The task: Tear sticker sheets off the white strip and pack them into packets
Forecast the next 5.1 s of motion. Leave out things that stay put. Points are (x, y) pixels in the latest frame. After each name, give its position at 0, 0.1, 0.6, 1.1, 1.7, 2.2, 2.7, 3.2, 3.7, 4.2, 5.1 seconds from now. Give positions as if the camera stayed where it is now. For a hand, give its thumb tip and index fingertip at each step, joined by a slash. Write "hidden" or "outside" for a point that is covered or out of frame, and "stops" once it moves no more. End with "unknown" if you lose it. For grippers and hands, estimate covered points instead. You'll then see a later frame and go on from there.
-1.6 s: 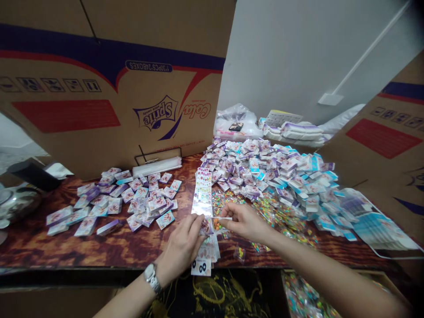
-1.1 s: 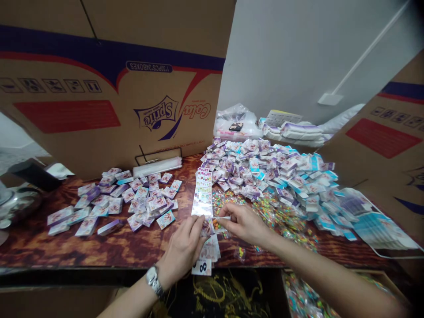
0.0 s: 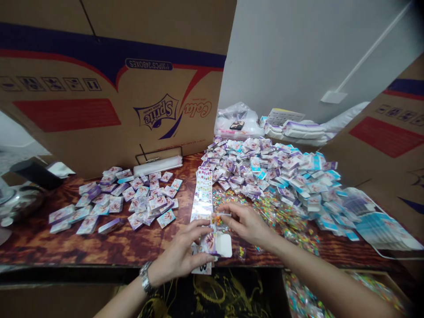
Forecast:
small purple and white box: (209, 242) (208, 238) (208, 247) (207, 245) (208, 245) (204, 238) (205, 237) (206, 238) (207, 238) (210, 231) (209, 227)
folded sticker sheet: (225, 214) (226, 210) (223, 224) (231, 204) (217, 229) (221, 230) (226, 230) (222, 232) hidden hidden hidden
clear bag of colorful candy: hidden hidden hidden hidden hidden (224, 220) (222, 238) (219, 239) hidden hidden hidden
left hand: (212, 257)/(215, 232) (211, 252)/(213, 231) (210, 261)/(213, 238) (207, 258)/(212, 235) (209, 259)/(214, 237) (208, 250)/(209, 230) (208, 249)/(211, 231) (207, 252)/(212, 227) (209, 250)/(212, 228) (208, 237)/(212, 217) (204, 235)/(209, 218)
right hand: (224, 216)/(219, 213) (226, 213)/(221, 211) (228, 222)/(221, 222) (230, 206)/(226, 206) (222, 233)/(213, 233) (231, 217)/(222, 215) (233, 256)/(227, 248) (233, 256)/(225, 248) (227, 255)/(219, 249) (224, 233)/(214, 227) (218, 223)/(219, 214)

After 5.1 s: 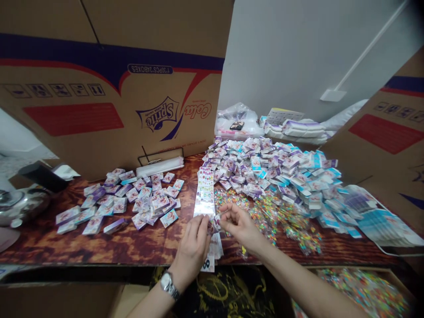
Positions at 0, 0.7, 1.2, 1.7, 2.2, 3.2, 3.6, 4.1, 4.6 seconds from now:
long white sticker sheet: (205, 203) (205, 203) (205, 203) (205, 203) (205, 203) (203, 209) (206, 210) (207, 210) (201, 239)
left hand: (206, 233)/(211, 216) (207, 236)/(217, 219) (208, 233)/(214, 218) (207, 233)/(213, 217) (208, 234)/(210, 215) (211, 247)/(210, 228) (211, 248)/(213, 231) (214, 249)/(217, 233) (200, 211)/(211, 214)
right hand: (219, 221)/(220, 212) (219, 226)/(218, 215) (220, 224)/(217, 212) (216, 221)/(214, 217) (220, 225)/(212, 216) (206, 215)/(202, 201) (208, 209)/(204, 200) (210, 207)/(208, 207) (219, 274)/(203, 277)

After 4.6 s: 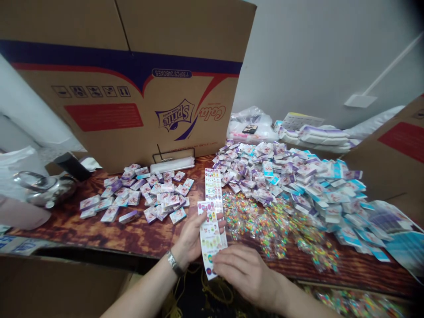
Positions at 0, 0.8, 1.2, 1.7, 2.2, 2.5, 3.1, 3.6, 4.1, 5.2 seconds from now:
long white sticker sheet: (210, 238) (221, 230) (217, 232) (213, 230) (220, 227) (219, 223) (219, 190) (235, 181) (242, 177) (252, 251)
clear bag of colorful candy: (250, 259) (250, 259) (250, 259) (250, 259) (250, 259) (250, 259) (250, 259) (250, 259) (250, 259) (248, 249)
left hand: (210, 211)/(220, 215) (233, 247)/(230, 242) (223, 231)/(225, 233) (213, 218)/(219, 221) (219, 225)/(225, 225) (220, 226)/(219, 225) (215, 190)/(210, 181) (218, 196)/(211, 183) (223, 194)/(224, 185) (229, 201)/(232, 197)
right hand: (225, 276)/(210, 275) (224, 214)/(219, 211) (229, 223)/(218, 215) (222, 245)/(211, 238) (225, 228)/(220, 224) (222, 226)/(221, 224) (224, 192)/(219, 192) (232, 182)/(230, 181) (241, 174)/(240, 175) (254, 253)/(254, 256)

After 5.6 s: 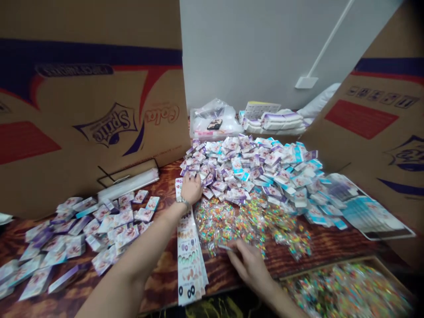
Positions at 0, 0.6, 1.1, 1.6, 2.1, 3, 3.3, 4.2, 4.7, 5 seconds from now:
long white sticker sheet: (226, 247) (222, 247) (182, 263) (175, 269) (181, 263) (175, 267) hidden hidden hidden hidden
clear bag of colorful candy: (224, 245) (222, 241) (183, 255) (182, 267) (187, 261) hidden hidden hidden hidden hidden
small purple and white box: (193, 175) (198, 186) (170, 256) (164, 272) (168, 268) (177, 265) (175, 275) (180, 264) (181, 259) (180, 260)
left hand: (202, 188)/(201, 178) (203, 190)/(200, 186) (173, 236)/(179, 241) (167, 249)/(169, 259) (163, 251)/(166, 257) (174, 277)/(178, 249) (177, 284)/(183, 255) (176, 273)/(178, 250) stops
right hand: (231, 250)/(228, 252) (231, 251)/(227, 250) (198, 270)/(182, 273) (182, 300)/(176, 299) (192, 289)/(187, 289) (189, 294)/(187, 290) (186, 293)/(178, 293) (186, 269)/(183, 270) (184, 261)/(183, 255) (187, 258)/(183, 258)

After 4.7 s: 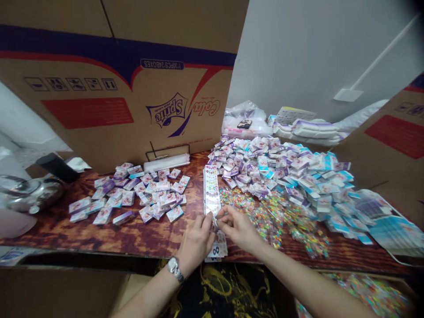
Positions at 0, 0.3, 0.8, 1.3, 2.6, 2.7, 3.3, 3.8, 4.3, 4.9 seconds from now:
small purple and white box: (214, 222) (215, 221) (215, 223) (219, 222) (170, 194) hidden hidden hidden hidden hidden
long white sticker sheet: (212, 203) (212, 203) (212, 203) (212, 203) (212, 203) (212, 203) (213, 209) (214, 209) (218, 227) (212, 222)
left hand: (209, 231)/(213, 214) (209, 230)/(215, 214) (212, 233)/(219, 216) (215, 231)/(221, 216) (179, 199)/(170, 183) (178, 196)/(170, 178) (216, 250)/(220, 229) (211, 222)/(222, 228) (210, 223)/(224, 229) (206, 212)/(221, 219)
right hand: (218, 222)/(217, 219) (221, 221)/(218, 220) (217, 221)/(216, 212) (227, 222)/(223, 210) (219, 202)/(217, 187) (216, 205)/(214, 186) (213, 207)/(210, 192) (222, 200)/(215, 196) (227, 216)/(218, 210) (218, 239)/(206, 233)

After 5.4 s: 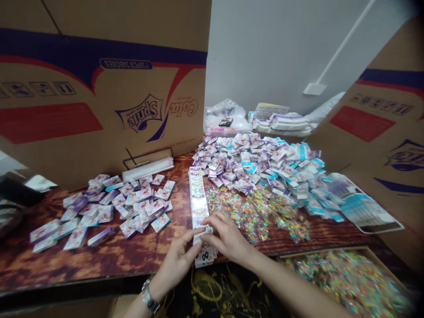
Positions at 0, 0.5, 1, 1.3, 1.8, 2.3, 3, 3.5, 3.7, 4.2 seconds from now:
long white sticker sheet: (203, 233) (217, 212) (231, 204) (238, 196) (232, 197) (225, 198) (209, 220) (202, 224) hidden hidden
small purple and white box: hidden hidden (231, 174) (217, 164) (195, 202) (189, 218) (193, 234) (195, 230) stops
clear bag of colorful candy: hidden hidden hidden hidden hidden (223, 202) (207, 225) (203, 230) hidden hidden
left hand: (204, 242)/(206, 231) (214, 213)/(214, 205) (241, 179)/(240, 174) (216, 168)/(221, 159) (193, 204)/(190, 193) (191, 221)/(189, 210) (195, 243)/(197, 223) (194, 240)/(196, 220) stops
right hand: (204, 236)/(202, 228) (220, 214)/(219, 218) (234, 206)/(231, 206) (240, 197)/(237, 198) (229, 199)/(226, 195) (226, 199)/(225, 199) (215, 230)/(208, 236) (210, 232)/(204, 233) (207, 224)/(208, 221) (208, 229)/(203, 227)

